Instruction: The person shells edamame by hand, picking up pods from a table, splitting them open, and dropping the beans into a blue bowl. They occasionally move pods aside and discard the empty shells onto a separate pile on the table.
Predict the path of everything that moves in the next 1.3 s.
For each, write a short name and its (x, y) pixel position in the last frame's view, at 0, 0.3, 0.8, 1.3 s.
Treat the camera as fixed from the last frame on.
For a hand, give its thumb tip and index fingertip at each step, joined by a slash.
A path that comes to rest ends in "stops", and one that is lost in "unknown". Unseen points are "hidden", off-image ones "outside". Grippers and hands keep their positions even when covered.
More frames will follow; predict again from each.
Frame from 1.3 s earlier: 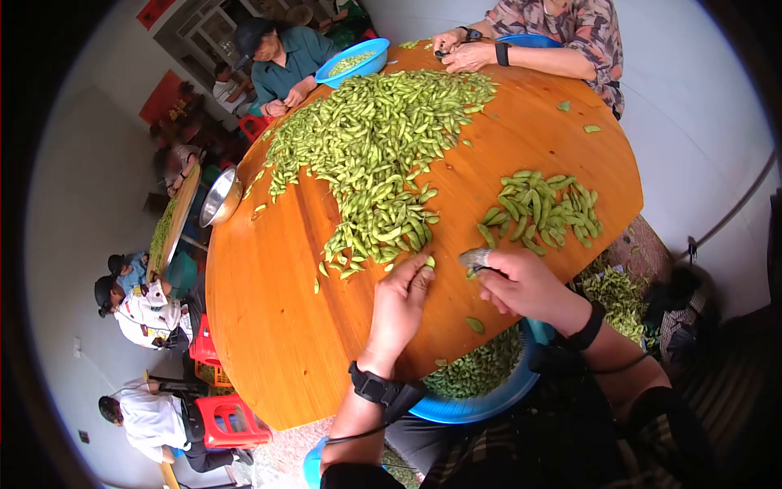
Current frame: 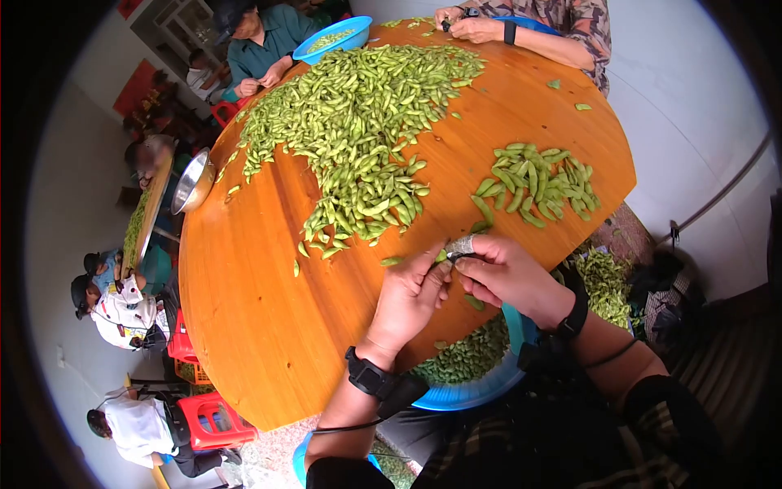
green edamame pod: (441, 256) (442, 254) (459, 254) hidden
left hand: (446, 268)/(450, 244) (433, 255)/(447, 238) (424, 279)/(440, 260) (371, 246)/(371, 232)
right hand: (460, 266)/(458, 276) (465, 263)/(460, 272) (478, 255)/(467, 252) (542, 198)/(544, 209)

